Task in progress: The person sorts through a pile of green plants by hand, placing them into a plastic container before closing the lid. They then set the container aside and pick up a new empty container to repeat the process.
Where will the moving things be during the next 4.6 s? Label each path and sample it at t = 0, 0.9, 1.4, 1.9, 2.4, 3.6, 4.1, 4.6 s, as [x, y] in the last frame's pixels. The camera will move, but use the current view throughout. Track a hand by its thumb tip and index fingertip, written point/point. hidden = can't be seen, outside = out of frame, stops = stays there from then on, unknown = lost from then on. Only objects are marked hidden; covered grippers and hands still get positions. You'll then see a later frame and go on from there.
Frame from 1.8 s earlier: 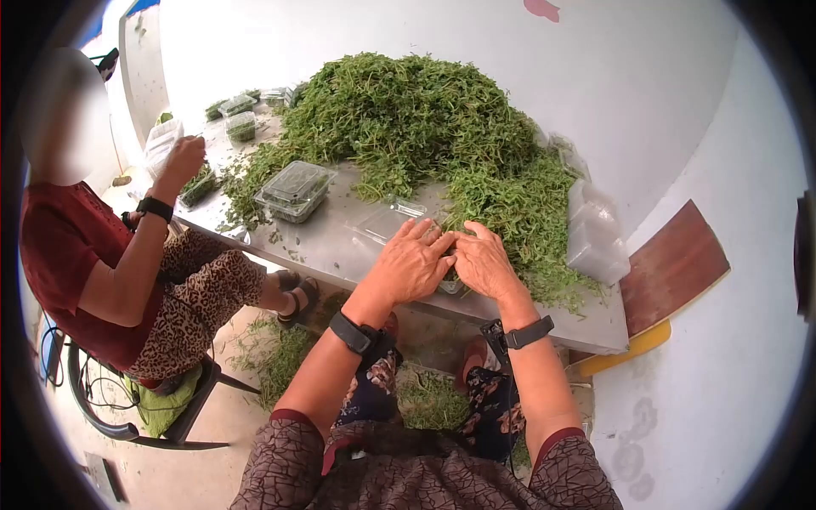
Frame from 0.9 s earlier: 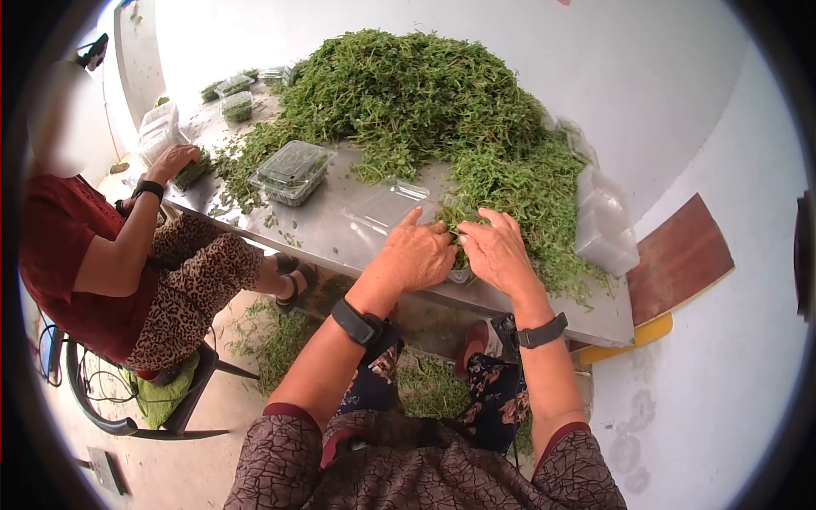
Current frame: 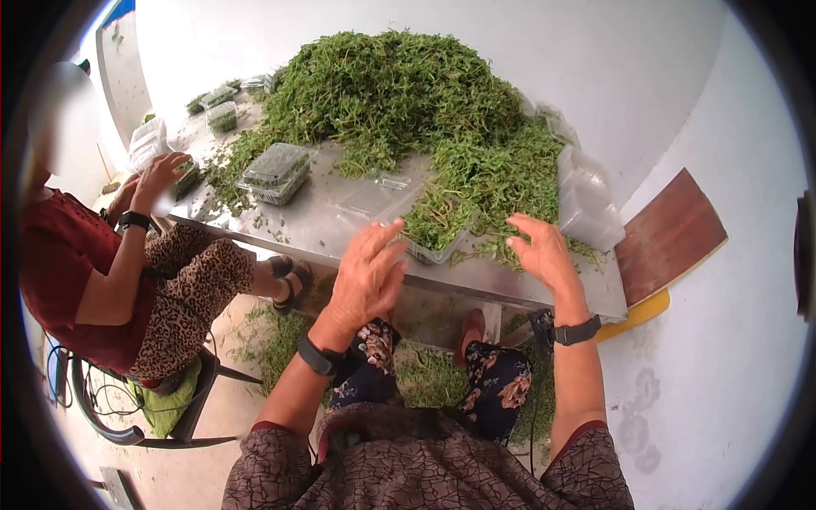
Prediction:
small bunch of green sprigs: hidden hidden hidden hidden hidden [513, 222] [489, 179] hidden
left hand: [398, 262]/[403, 243] [398, 334]/[395, 332] stops
right hand: [511, 241]/[510, 220] [522, 223]/[535, 224] [534, 193]/[535, 191] [521, 205]/[526, 199] [525, 219]/[532, 199] [515, 232]/[513, 217] [493, 182]/[483, 169] [473, 204]/[457, 183]

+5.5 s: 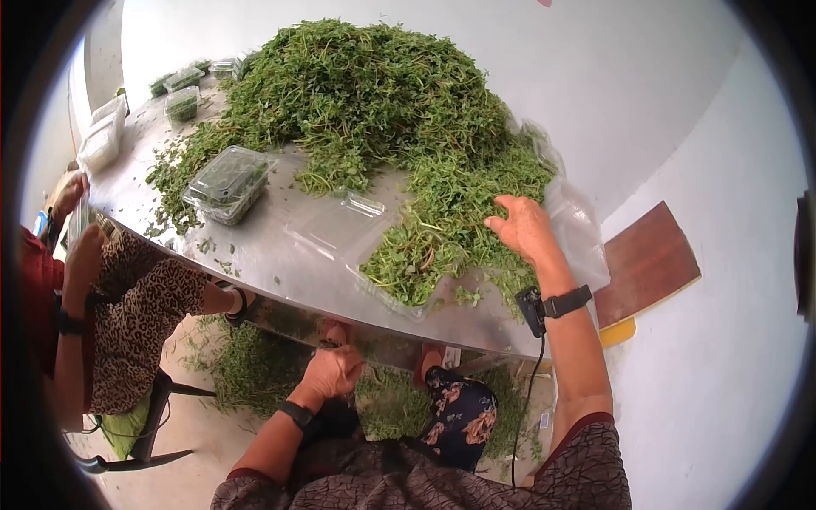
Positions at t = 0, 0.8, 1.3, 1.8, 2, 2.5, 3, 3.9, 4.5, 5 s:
small bunch of green sprigs: hidden [524, 214] [454, 221] hidden hidden hidden hidden hidden hidden hidden
left hand: [360, 367]/[356, 365] [361, 369]/[357, 366] [364, 367]/[360, 366] [365, 368]/[361, 366] [363, 368]/[359, 365] [354, 370]/[357, 369] [409, 315]/[408, 286] [363, 312]/[372, 287] [412, 312]/[401, 292] [396, 310]/[392, 292]
right hand: [486, 220]/[497, 206] [525, 213]/[521, 212] [477, 224]/[470, 201] [448, 288]/[446, 257] [422, 323]/[426, 293] [429, 331]/[433, 312] [435, 344]/[440, 325] stops

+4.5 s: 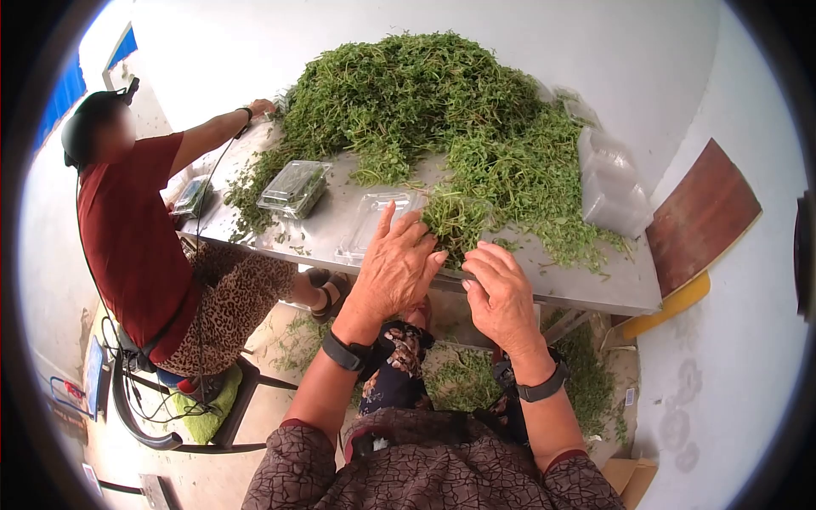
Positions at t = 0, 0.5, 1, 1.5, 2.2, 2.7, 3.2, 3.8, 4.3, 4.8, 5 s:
left hand: [443, 256]/[434, 242] [428, 255]/[427, 244] [449, 256]/[444, 230] [451, 258]/[442, 230] [454, 261]/[444, 229] [454, 261]/[445, 233] [454, 261]/[444, 233] [456, 259]/[448, 234] [454, 258]/[447, 229] [419, 305]/[420, 281] [419, 354]/[418, 338]
right hand: [471, 283]/[471, 267] [469, 281]/[470, 264] [469, 282]/[468, 265] [474, 221]/[470, 202] [452, 225]/[443, 219] [461, 210]/[449, 187] [447, 212]/[440, 194] [452, 227]/[435, 214] [470, 216]/[453, 196] [529, 249]/[523, 232] [524, 257]/[517, 241]

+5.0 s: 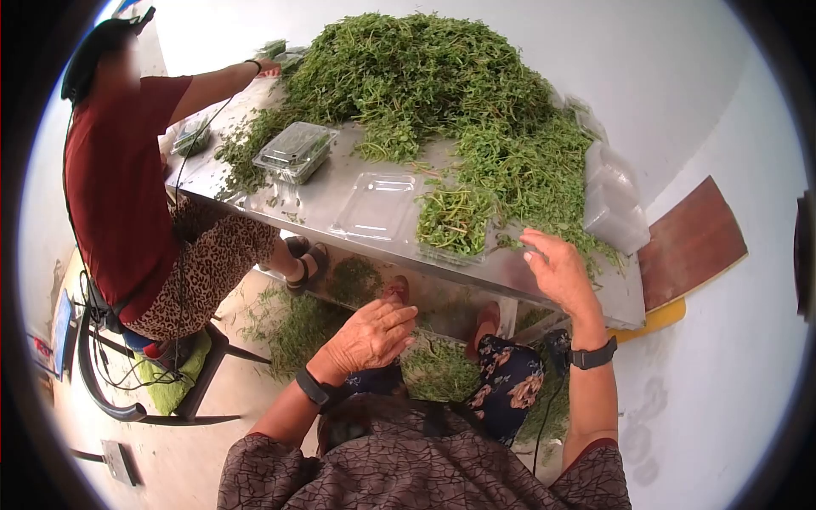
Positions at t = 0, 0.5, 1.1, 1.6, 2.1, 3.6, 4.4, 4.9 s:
clear plastic clamshell container: [430, 217] [430, 217] [430, 217] [430, 217] [430, 217] [430, 217] [431, 229] [438, 239]
small bunch of green sprigs: hidden hidden hidden [524, 192] [478, 216] hidden hidden hidden
left hand: [409, 341]/[411, 325] [409, 329]/[403, 328] [417, 324]/[408, 323] [416, 329]/[409, 327] [411, 323]/[402, 323] [405, 322]/[395, 323] [345, 253]/[347, 241] [367, 282]/[332, 224]
right hand: [529, 256]/[523, 239] [521, 240]/[523, 238] [521, 196]/[533, 199] [539, 190]/[539, 196] [494, 211]/[498, 203] [454, 283]/[459, 248] [461, 281]/[467, 256] [503, 266]/[510, 243]

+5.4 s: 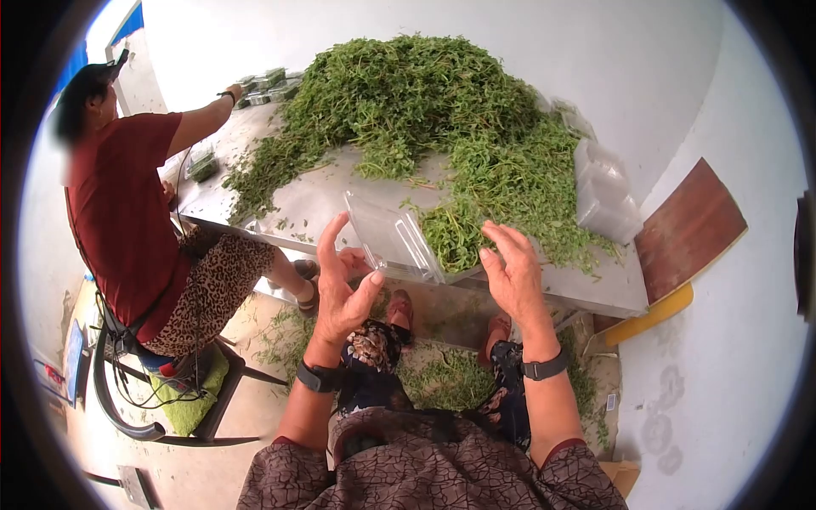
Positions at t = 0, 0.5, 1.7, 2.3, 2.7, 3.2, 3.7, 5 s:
clear plastic clamshell container: [433, 240] [443, 235] [454, 244] [460, 242] [456, 238] [450, 227] [429, 218] [422, 222]
left hand: [382, 274]/[338, 216] [389, 218]/[376, 183] [427, 234]/[415, 212] [421, 220]/[414, 206] [433, 265]/[398, 200] [443, 272]/[424, 209] [393, 229]/[378, 201] [392, 230]/[381, 206]
right hand: [484, 250]/[488, 227] [481, 256]/[482, 235] [501, 257]/[502, 242] [499, 262]/[501, 242] [488, 258]/[491, 248] [490, 263]/[489, 241] [510, 222]/[516, 207] [475, 202]/[467, 200]

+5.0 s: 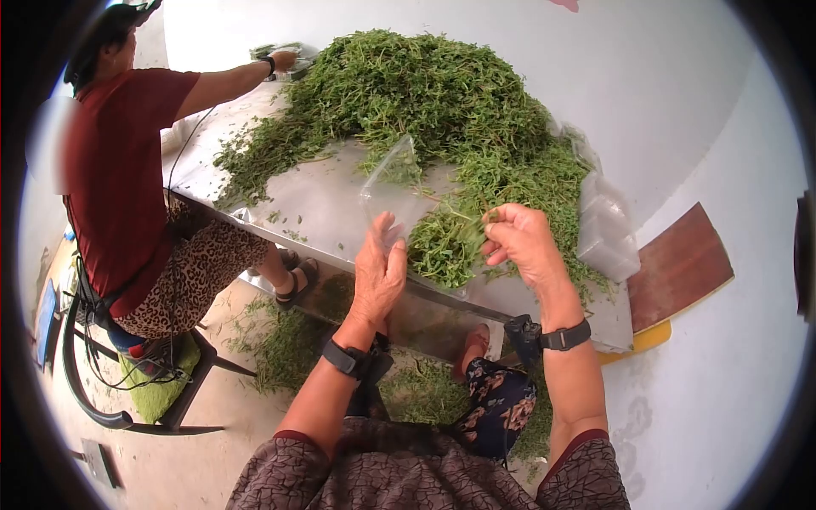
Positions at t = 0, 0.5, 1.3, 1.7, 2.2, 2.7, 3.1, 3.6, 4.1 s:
right hand: [489, 226]/[479, 223] [499, 258]/[499, 242] [450, 259]/[464, 235] [495, 259]/[499, 237] [482, 278]/[490, 253] [455, 279]/[468, 254] [499, 246]/[507, 222] [491, 232]/[486, 240] [484, 216]/[480, 208]

